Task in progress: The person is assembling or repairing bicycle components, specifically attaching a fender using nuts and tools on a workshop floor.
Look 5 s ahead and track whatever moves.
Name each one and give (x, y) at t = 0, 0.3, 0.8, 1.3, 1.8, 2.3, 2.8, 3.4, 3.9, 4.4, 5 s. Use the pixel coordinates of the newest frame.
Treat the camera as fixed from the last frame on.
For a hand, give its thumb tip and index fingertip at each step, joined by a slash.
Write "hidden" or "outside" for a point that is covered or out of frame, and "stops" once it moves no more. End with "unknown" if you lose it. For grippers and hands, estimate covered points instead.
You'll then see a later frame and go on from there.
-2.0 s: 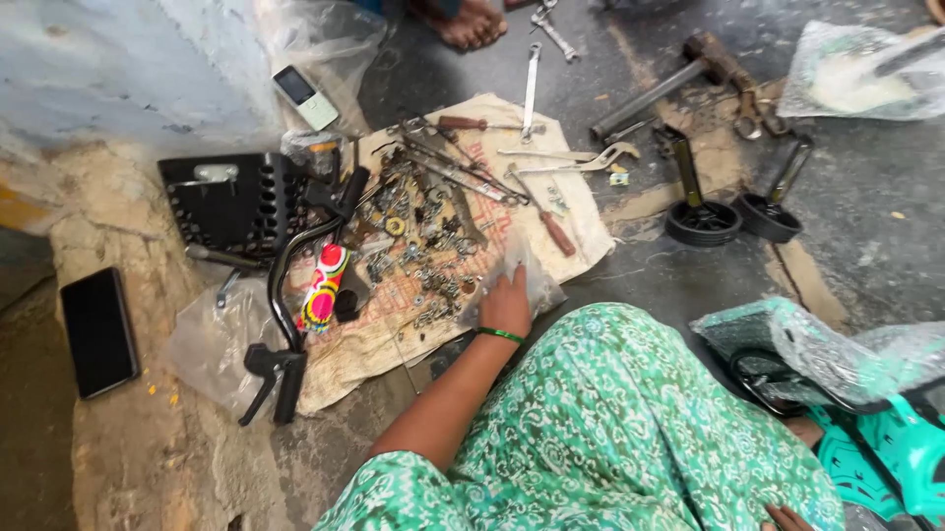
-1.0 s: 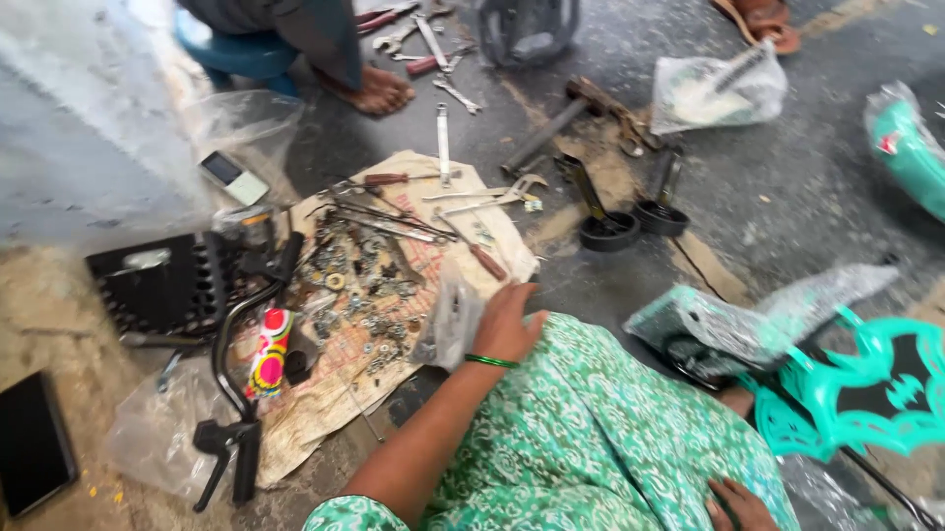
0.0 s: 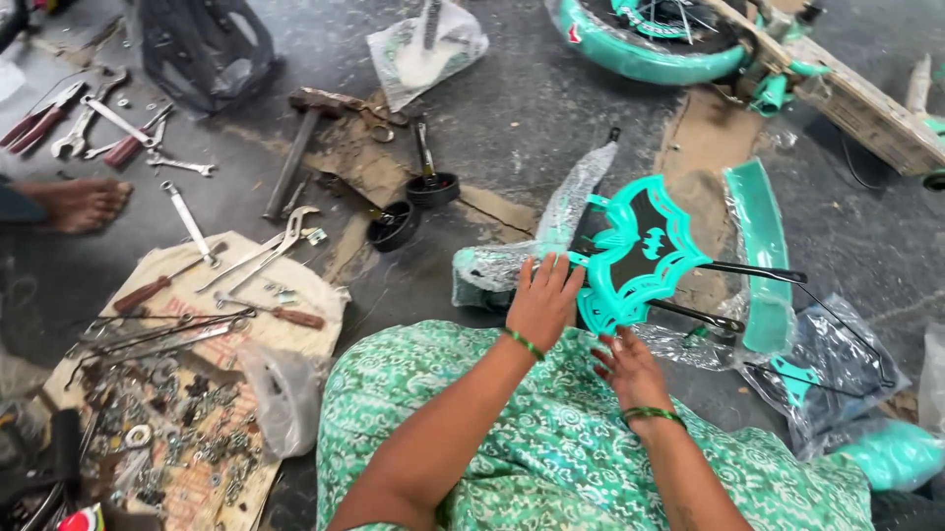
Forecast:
bubble-wrapped bicycle carrier seat with teal bat guards: (598, 265) (607, 256) (592, 258) (586, 259) stops
left hand: (568, 299)/(577, 273) (583, 285)/(582, 250) (576, 262)/(561, 257) (575, 264)/(563, 266) (577, 263)/(563, 265) (571, 262)/(561, 264) stops
right hand: (618, 340)/(612, 325) (615, 311)/(629, 279) (578, 310)/(588, 288) (577, 277)/(581, 267) (580, 272)/(582, 264) (578, 267)/(584, 270) (581, 267)/(583, 259) (583, 268)/(586, 261) (584, 270)/(585, 260) (582, 274)/(583, 265) (589, 280)/(580, 270)

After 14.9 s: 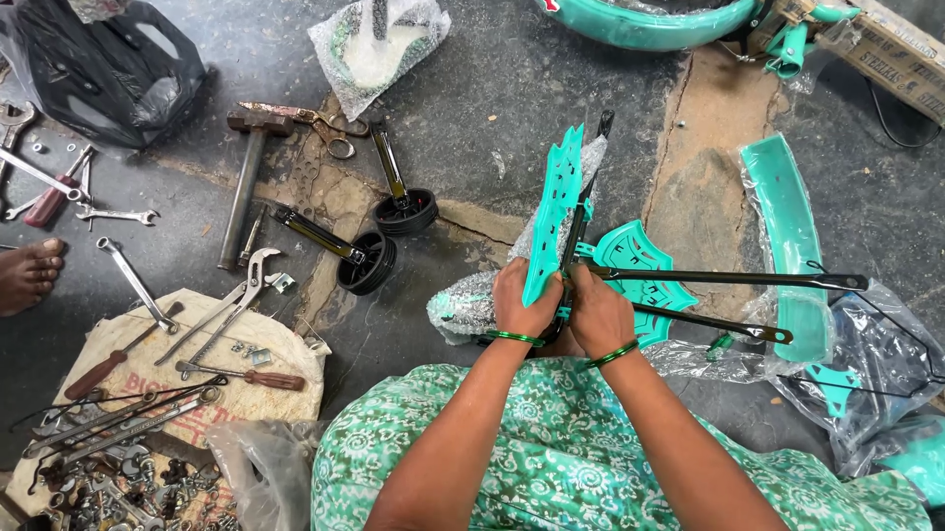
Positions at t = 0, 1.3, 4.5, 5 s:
bubble-wrapped bicycle carrier seat with teal bat guards: (569, 260) (603, 279) outside outside
left hand: (556, 277)/(546, 280) (546, 330)/(552, 295) outside outside
right hand: (576, 285)/(574, 273) (712, 383)/(714, 372) unknown

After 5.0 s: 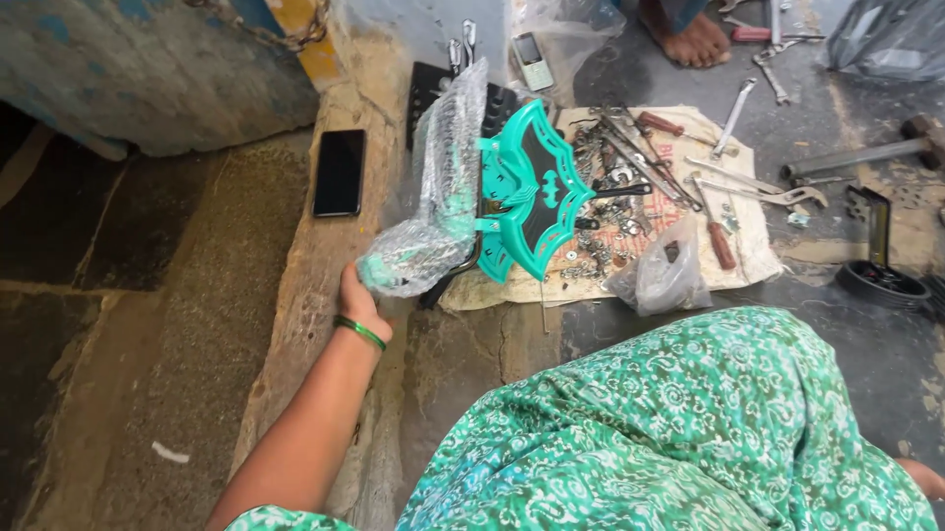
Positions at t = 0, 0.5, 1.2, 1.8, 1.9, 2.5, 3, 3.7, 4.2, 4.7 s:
bubble-wrapped bicycle carrier seat with teal bat guards: (475, 204) (495, 193) stops
plastic-wrapped teal fender: outside outside outside outside outside outside outside (870, 468) outside outside
left hand: (347, 264)/(380, 266) (466, 260)/(431, 203) (706, 367)/(736, 325) (893, 440)/(872, 430) (893, 448)/(875, 448) (861, 440)/(869, 379) (931, 492)/(894, 483) (782, 416)/(789, 419) (835, 488)/(862, 489) (855, 518)/(847, 495)

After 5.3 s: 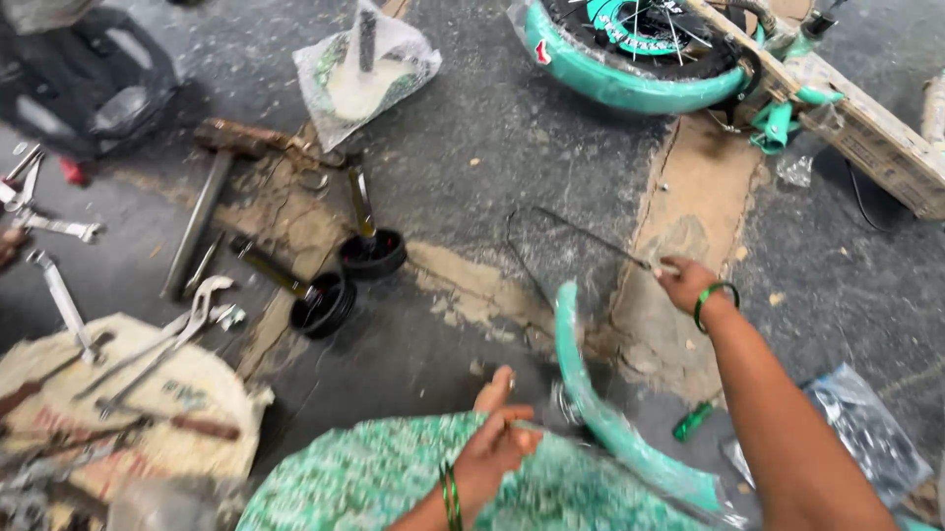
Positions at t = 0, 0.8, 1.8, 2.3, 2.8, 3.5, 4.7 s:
small metal bolt with nut: hidden hidden hidden hidden (374, 388) outside outside
left hand: (523, 440)/(527, 415) (480, 354)/(488, 348) (128, 391)/(145, 380) (206, 362)/(198, 359) (359, 395)/(358, 383) outside outside
right hand: (652, 274)/(659, 259) (564, 286)/(553, 279) unknown

